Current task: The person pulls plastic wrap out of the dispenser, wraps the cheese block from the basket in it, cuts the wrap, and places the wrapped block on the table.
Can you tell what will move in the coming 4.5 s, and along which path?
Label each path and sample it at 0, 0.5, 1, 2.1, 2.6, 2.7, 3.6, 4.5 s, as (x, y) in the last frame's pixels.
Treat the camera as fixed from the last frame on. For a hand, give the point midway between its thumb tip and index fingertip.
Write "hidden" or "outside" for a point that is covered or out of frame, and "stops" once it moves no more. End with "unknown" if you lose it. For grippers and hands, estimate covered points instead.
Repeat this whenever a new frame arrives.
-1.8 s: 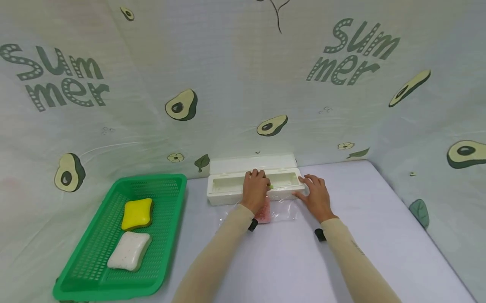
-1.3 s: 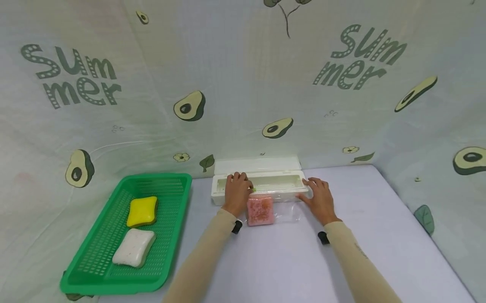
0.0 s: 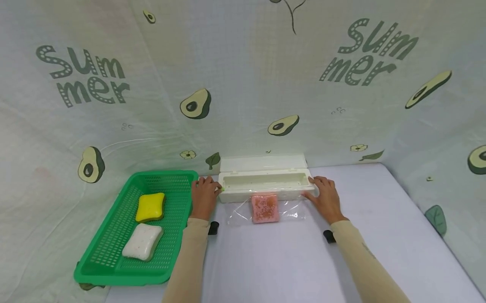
pink cheese block: (265, 208) (265, 208) (265, 208) (265, 208) (263, 208) (263, 207) (264, 227) (263, 225)
clear plastic wrap sheet: (267, 209) (267, 209) (264, 207) (263, 207) (263, 207) (263, 206) (265, 235) (263, 234)
left hand: (221, 190) (234, 193) (235, 198) (242, 200) (255, 199) (256, 199) (274, 213) (260, 247)
right hand: (310, 187) (307, 190) (303, 198) (295, 199) (275, 199) (275, 200) (279, 235) (279, 248)

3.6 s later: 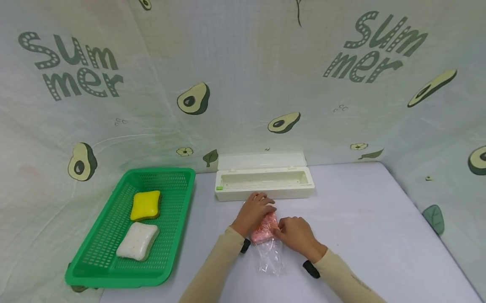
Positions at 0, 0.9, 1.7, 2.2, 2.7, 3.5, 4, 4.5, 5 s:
clear plastic wrap sheet: (267, 237) (264, 235) (262, 228) (261, 224) (261, 223) (262, 223) (262, 221) (261, 226) (262, 229)
left hand: (273, 212) (259, 247) (257, 244) (259, 242) (258, 236) (256, 230) (259, 236) (259, 243) (256, 232)
right hand: (279, 235) (278, 249) (274, 252) (273, 239) (271, 242) (272, 230) (265, 235) (270, 242) (271, 235)

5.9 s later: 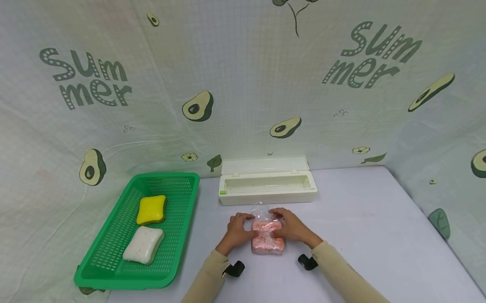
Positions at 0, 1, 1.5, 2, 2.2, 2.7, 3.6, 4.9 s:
pink cheese block: (268, 237) (269, 239) (268, 240) (269, 240) (269, 240) (272, 239) (276, 238) (329, 221)
clear plastic wrap sheet: (267, 231) (269, 239) (268, 240) (269, 240) (269, 240) (272, 239) (276, 238) (329, 221)
left hand: (257, 229) (260, 237) (262, 247) (262, 250) (262, 250) (264, 244) (266, 252) (321, 236)
right hand: (272, 227) (273, 237) (278, 243) (279, 247) (278, 246) (281, 231) (286, 235) (349, 234)

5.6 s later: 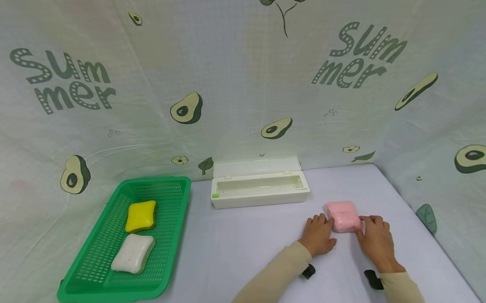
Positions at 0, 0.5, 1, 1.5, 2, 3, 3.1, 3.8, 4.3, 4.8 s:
left hand: (339, 234) (322, 226) (274, 215) (237, 197) (234, 193) (233, 193) (233, 193) (231, 195) (227, 194) (225, 196)
right hand: (365, 227) (348, 217) (309, 201) (290, 189) (282, 189) (285, 189) (287, 189) (290, 187) (293, 190) (297, 191)

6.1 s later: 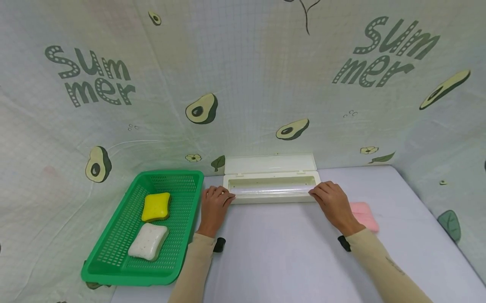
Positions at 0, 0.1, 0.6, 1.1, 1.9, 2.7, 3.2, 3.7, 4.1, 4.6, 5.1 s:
clear plastic wrap sheet: (272, 192) (272, 192) (272, 193) (273, 194) (273, 195) (274, 196) (274, 197) (274, 198) stops
left hand: (234, 199) (234, 198) (233, 198) (233, 198) (231, 202) (231, 205) (231, 206) (230, 207) (229, 207) stops
right hand: (315, 196) (315, 196) (317, 197) (318, 197) (321, 198) (323, 201) (325, 202) (327, 203) (329, 203) (332, 204) (334, 207)

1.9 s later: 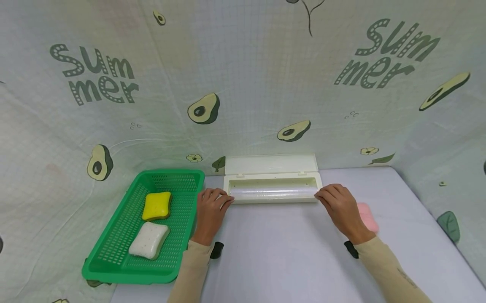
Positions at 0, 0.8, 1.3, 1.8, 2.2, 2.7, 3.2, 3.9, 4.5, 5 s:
clear plastic wrap sheet: (274, 194) (275, 195) (276, 197) (276, 197) (276, 198) (276, 198) (276, 201) stops
left hand: (232, 201) (232, 204) (232, 205) (231, 206) (230, 206) (229, 207) (228, 209) (227, 211) stops
right hand: (322, 198) (324, 201) (326, 202) (328, 203) (330, 203) (333, 204) (335, 206) (338, 209) (340, 210) (344, 210)

